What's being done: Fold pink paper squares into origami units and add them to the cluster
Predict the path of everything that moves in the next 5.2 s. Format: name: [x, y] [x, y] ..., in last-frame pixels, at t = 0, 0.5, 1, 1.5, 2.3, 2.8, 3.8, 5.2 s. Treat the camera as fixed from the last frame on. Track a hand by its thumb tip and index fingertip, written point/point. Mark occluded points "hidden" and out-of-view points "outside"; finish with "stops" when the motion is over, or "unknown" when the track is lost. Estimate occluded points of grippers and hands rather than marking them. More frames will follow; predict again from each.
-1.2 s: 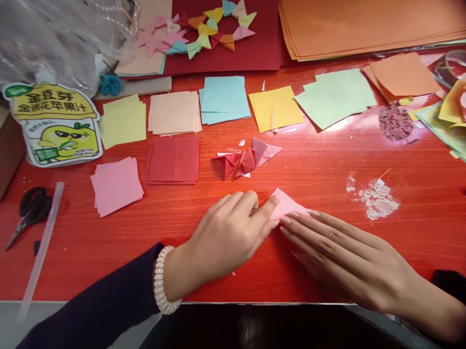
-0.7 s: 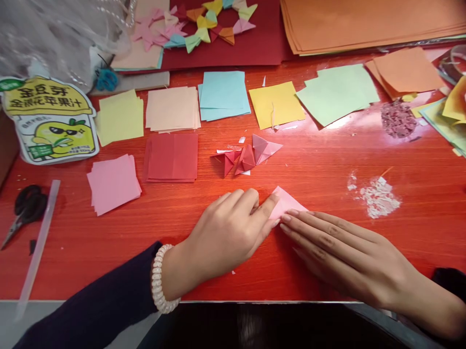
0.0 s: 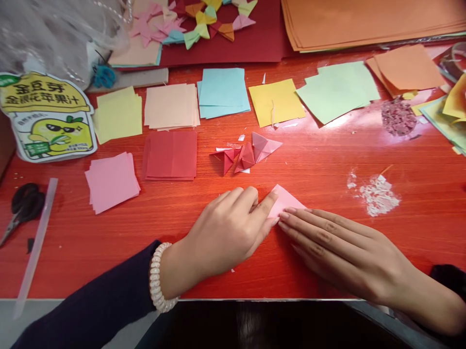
pink origami paper: [284, 201] [283, 201] [283, 201] [278, 203] [283, 208] [272, 228] [271, 209] [264, 207]
left hand: [275, 220]/[278, 189] [274, 221]/[277, 190] [271, 223]/[274, 198] [263, 242]/[266, 230] [267, 230]/[269, 190] [250, 221]/[259, 219] [244, 217]/[267, 209] [243, 229]/[250, 221]
right hand: [304, 249]/[286, 230] [302, 249]/[286, 230] [304, 249]/[284, 231] [310, 249]/[295, 239] [377, 257]/[355, 224] [310, 230]/[289, 217] [294, 221]/[283, 222] [302, 231]/[280, 231]

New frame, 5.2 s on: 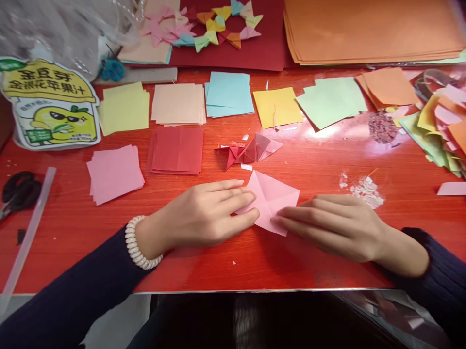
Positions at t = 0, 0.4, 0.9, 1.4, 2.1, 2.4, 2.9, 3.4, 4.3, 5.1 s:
pink origami paper: [267, 202] [264, 197] [265, 197] [266, 195] [264, 192] [264, 192] [264, 192] [264, 192] [257, 198] [258, 199]
left hand: [246, 221]/[253, 214] [252, 221]/[256, 214] [250, 222]/[255, 214] [249, 226]/[259, 214] [249, 226]/[274, 214] [249, 228]/[273, 215] [250, 226]/[272, 215] [252, 227]/[275, 214] [257, 241]/[261, 227] [254, 223]/[253, 223]
right hand: [301, 223]/[281, 224] [282, 213]/[278, 210] [286, 219]/[282, 217] [288, 206]/[278, 207] [280, 204]/[275, 194] [280, 203]/[275, 193] [280, 203]/[273, 193] [279, 203]/[273, 194] [290, 218]/[279, 214] [280, 217]/[272, 216]

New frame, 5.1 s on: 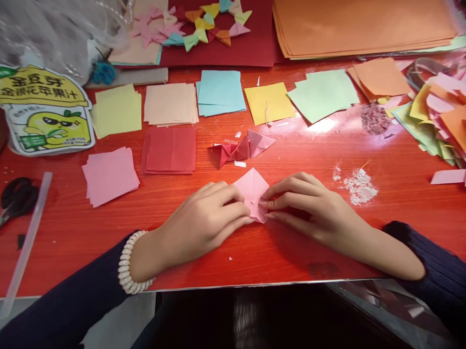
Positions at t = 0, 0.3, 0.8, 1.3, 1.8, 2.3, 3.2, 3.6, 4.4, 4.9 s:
pink origami paper: [252, 195] [252, 193] [252, 193] [253, 193] [253, 193] [256, 192] [246, 204] [253, 212] [268, 210] [262, 214]
left hand: [248, 219]/[248, 220] [251, 210]/[242, 216] [250, 206]/[240, 213] [251, 207]/[239, 214] [248, 204]/[243, 207] [242, 215]/[257, 215] [232, 223]/[249, 212] [231, 232]/[254, 218] [238, 236]/[253, 224] [242, 226]/[254, 206]
right hand: [274, 212]/[266, 211] [272, 211]/[266, 211] [271, 210]/[266, 212] [265, 216]/[268, 212] [264, 213]/[272, 211] [264, 212]/[266, 206] [273, 221]/[266, 215] [283, 208]/[280, 202] [286, 194]/[267, 183] [279, 213]/[265, 198]

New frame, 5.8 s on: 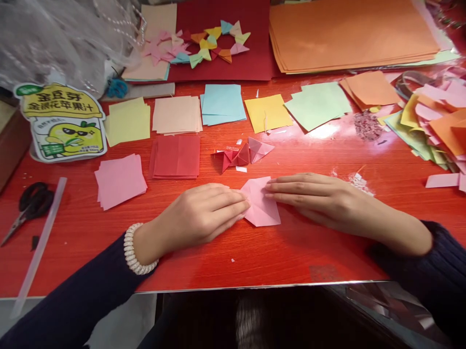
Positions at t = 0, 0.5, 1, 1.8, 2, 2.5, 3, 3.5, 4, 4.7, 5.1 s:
pink origami paper: [259, 202] [258, 201] [255, 199] [253, 197] [253, 198] [256, 199] [256, 199] [254, 205] [249, 204] [247, 210] [246, 209]
left hand: [239, 215]/[251, 205] [234, 218]/[248, 212] [236, 226]/[251, 221] [232, 225]/[255, 221] [235, 228]/[255, 222] [240, 230]/[252, 221] [237, 228]/[254, 222] [224, 221]/[242, 225] [243, 214]/[250, 192] [238, 208]/[249, 200] [235, 206]/[248, 198]
right hand: [292, 207]/[267, 197] [282, 211]/[269, 212] [270, 207]/[264, 208] [263, 205]/[261, 206] [263, 204]/[260, 204] [276, 234]/[258, 215] [280, 221]/[259, 210] [285, 224]/[270, 210] [285, 230]/[262, 224] [279, 218]/[255, 216] [274, 219]/[252, 213]

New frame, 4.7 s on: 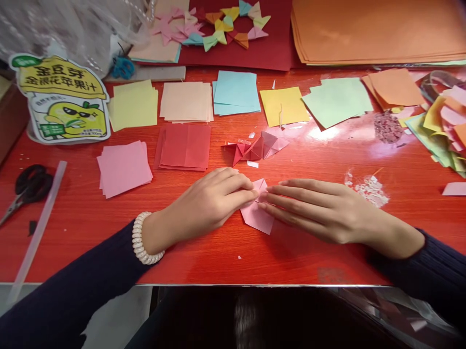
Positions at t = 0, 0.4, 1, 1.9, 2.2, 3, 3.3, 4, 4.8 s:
pink origami paper: [258, 207] [257, 205] [257, 204] [257, 198] [257, 197] [256, 198] [257, 196] [257, 197] [254, 201]
left hand: [248, 204]/[260, 196] [246, 201]/[259, 194] [245, 201]/[260, 194] [251, 210]/[256, 196] [252, 216]/[258, 197] [242, 216]/[246, 210] [240, 221]/[253, 212] [245, 230]/[258, 213] [236, 219]/[246, 213]
right hand: [292, 217]/[267, 214] [287, 218]/[264, 210] [270, 225]/[259, 207] [269, 211]/[267, 210] [266, 206]/[270, 209] [264, 203]/[267, 202] [264, 200]/[276, 205] [275, 201]/[282, 201] [278, 213]/[268, 210]

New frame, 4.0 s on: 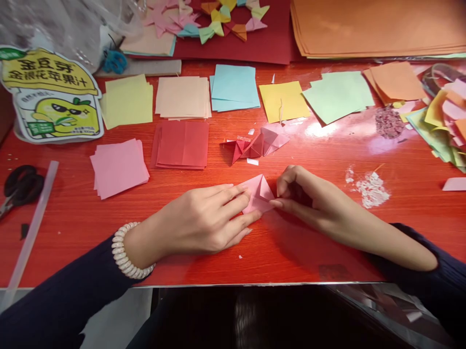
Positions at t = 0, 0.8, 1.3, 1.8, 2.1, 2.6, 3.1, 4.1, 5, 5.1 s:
pink origami paper: [257, 195] [254, 199] [254, 193] [263, 194] [280, 189] [292, 189] [292, 190] [289, 190] [304, 189] [303, 191]
left hand: [245, 229]/[259, 212] [236, 218]/[246, 212] [245, 211]/[246, 204] [246, 204]/[259, 198] [272, 198]/[274, 197] [285, 187]/[277, 191] [284, 185]/[274, 198] [286, 194]/[289, 183] [304, 188]/[307, 192] [300, 188]/[303, 192]
right hand: [276, 199]/[282, 199] [279, 211]/[268, 208] [270, 208]/[264, 204] [287, 207]/[272, 204] [302, 199]/[286, 198] [309, 188]/[301, 183] [305, 190]/[297, 185] [301, 195]/[300, 196] [318, 192]/[304, 200] [319, 191]/[304, 202]

